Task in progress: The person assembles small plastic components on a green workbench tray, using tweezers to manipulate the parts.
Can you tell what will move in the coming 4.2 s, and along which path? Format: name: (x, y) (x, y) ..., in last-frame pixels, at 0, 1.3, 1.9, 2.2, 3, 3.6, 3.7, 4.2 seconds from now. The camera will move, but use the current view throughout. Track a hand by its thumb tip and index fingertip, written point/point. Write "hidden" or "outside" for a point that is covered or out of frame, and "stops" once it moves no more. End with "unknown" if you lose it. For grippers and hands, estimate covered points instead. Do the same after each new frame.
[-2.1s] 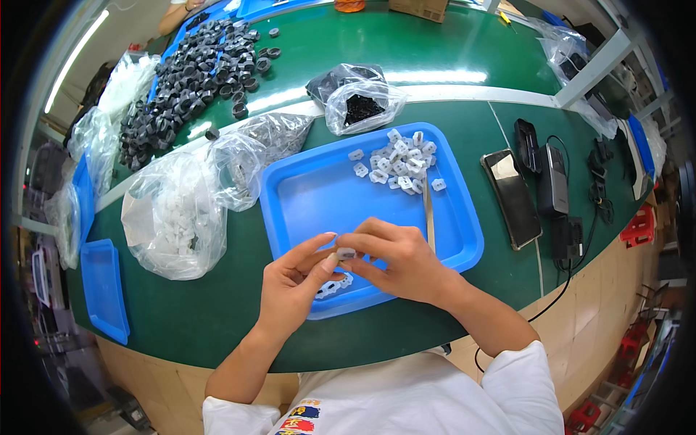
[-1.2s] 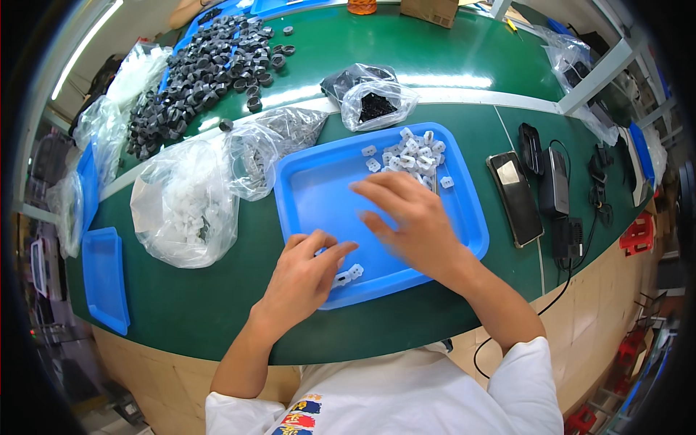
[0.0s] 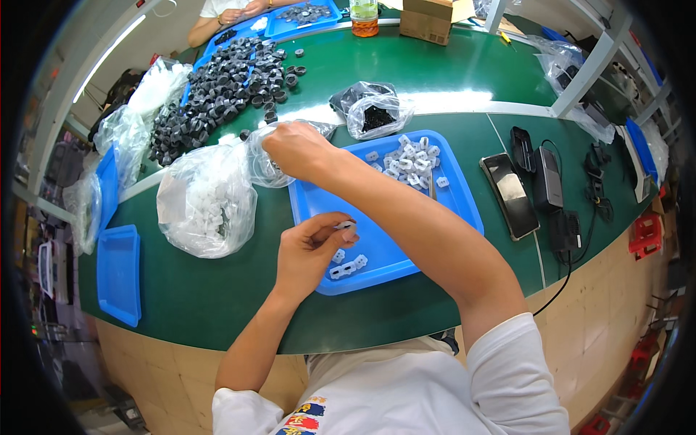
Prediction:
small white plastic part: (345, 225) (360, 235) (357, 233) (357, 232) (360, 240) stops
left hand: (346, 231)/(346, 218) (353, 242)/(356, 226) (349, 239)/(347, 222) (347, 241)/(347, 222) (347, 244)/(349, 230) (353, 244)/(353, 227) stops
right hand: (284, 156)/(281, 155) (378, 218)/(371, 211) (372, 230)/(368, 232) (371, 225)/(369, 225) (369, 233)/(372, 241) (372, 232)/(374, 244) stops

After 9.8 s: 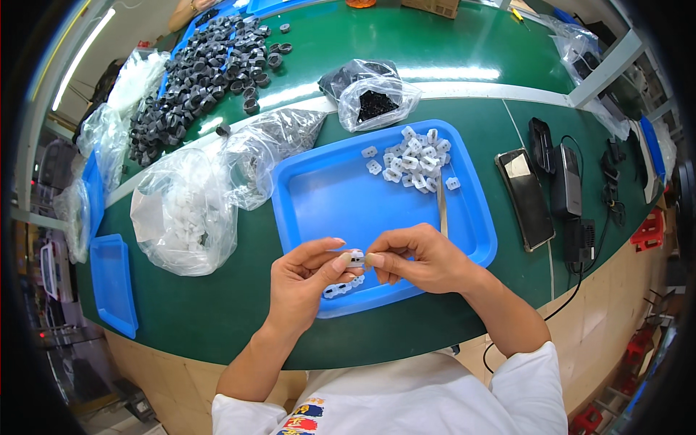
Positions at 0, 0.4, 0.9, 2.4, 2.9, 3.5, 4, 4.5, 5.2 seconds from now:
left hand: (339, 260)/(342, 241) (343, 261)/(347, 242) (344, 262)/(348, 243) (253, 168)/(256, 158) (259, 157)/(246, 152) (266, 219)/(263, 202) (337, 256)/(333, 234) (310, 270)/(321, 253) (302, 244)/(311, 218)
right hand: (372, 257)/(367, 264) (370, 259)/(366, 264) (369, 258)/(367, 266) (375, 244)/(378, 232) (367, 265)/(363, 252) (364, 269)/(355, 244) (363, 267)/(356, 254) (374, 239)/(365, 233) (368, 251)/(362, 244)

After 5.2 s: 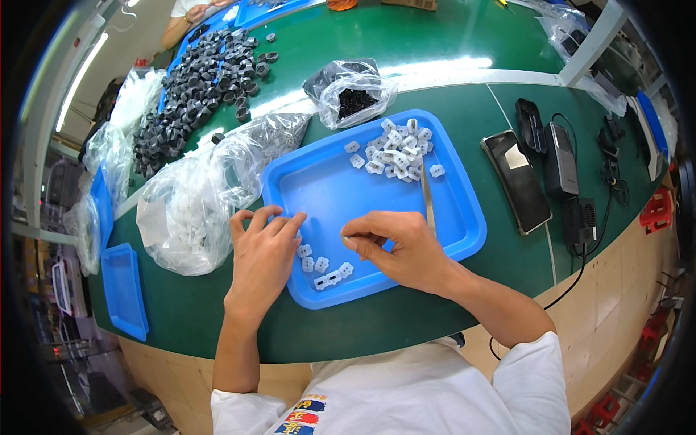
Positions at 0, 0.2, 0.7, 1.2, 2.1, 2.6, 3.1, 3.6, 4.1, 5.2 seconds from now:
small white plastic part: (298, 238) (307, 235) (332, 244) (335, 246) (335, 252) (338, 252) (341, 255) (336, 248) (340, 253) (350, 258)
left hand: (293, 239)/(300, 215) (307, 241)/(308, 215) (325, 253)/(325, 236) (325, 255)/(320, 231) (323, 255)/(323, 240) (326, 257)/(327, 245) (330, 260)/(329, 246) (324, 255)/(326, 242) (327, 257)/(331, 245) (305, 237)/(308, 222)
right hand: (352, 241)/(346, 235) (350, 243)/(343, 234) (348, 251)/(346, 242) (347, 260)/(346, 252) (350, 253)/(351, 258) (351, 248)/(352, 255) (349, 251)/(353, 260) (351, 248)/(343, 252) (351, 257)/(347, 260) (355, 257)/(355, 249)

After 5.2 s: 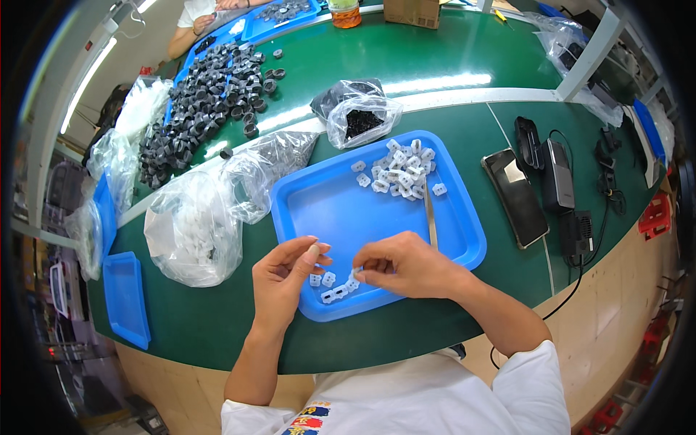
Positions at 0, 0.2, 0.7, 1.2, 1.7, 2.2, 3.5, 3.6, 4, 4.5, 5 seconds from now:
small white plastic part: (358, 273) (358, 278) (370, 215) (363, 207) (369, 194) stops
small white plastic part: hidden (311, 265) (311, 265) (311, 265) (311, 265) (311, 265) (311, 265) (311, 265) (313, 266) (338, 263) (344, 258)
left hand: (314, 252)/(317, 238) (301, 246)/(303, 234) (245, 225)/(239, 208) (227, 198)/(225, 182) (258, 189)/(264, 172) (245, 183)/(246, 177) (301, 269)/(301, 234) (305, 280)/(312, 247) (305, 278)/(321, 254) (332, 276)/(342, 260) (339, 278)/(323, 235)
right hand: (362, 272)/(361, 264) (361, 281)/(360, 274) (373, 242)/(370, 228) (383, 229)/(377, 212) (370, 244)/(359, 216) (366, 248)/(358, 224) (364, 239)/(362, 243) (363, 240)/(360, 243) (361, 248)/(357, 244) (354, 266)/(355, 266) (356, 276)/(355, 269)

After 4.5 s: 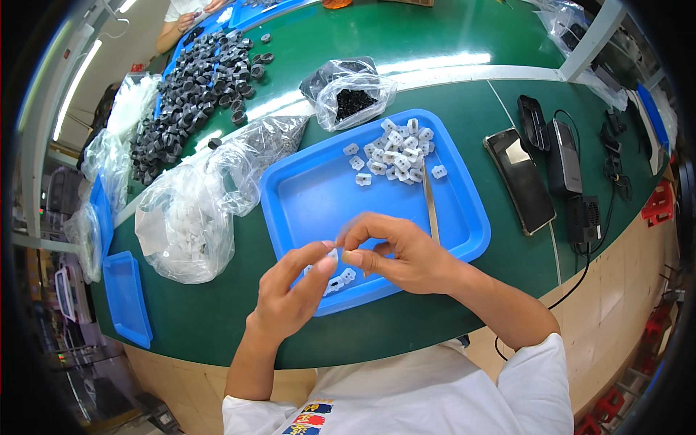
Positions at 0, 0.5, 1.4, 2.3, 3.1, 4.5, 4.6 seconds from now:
small white plastic part: (331, 254) (337, 250) (315, 242) (335, 259) stops
left hand: (326, 267)/(333, 252) (333, 270)/(314, 225) (315, 252)/(303, 225) (326, 264)/(327, 232) (316, 261)/(320, 242) stops

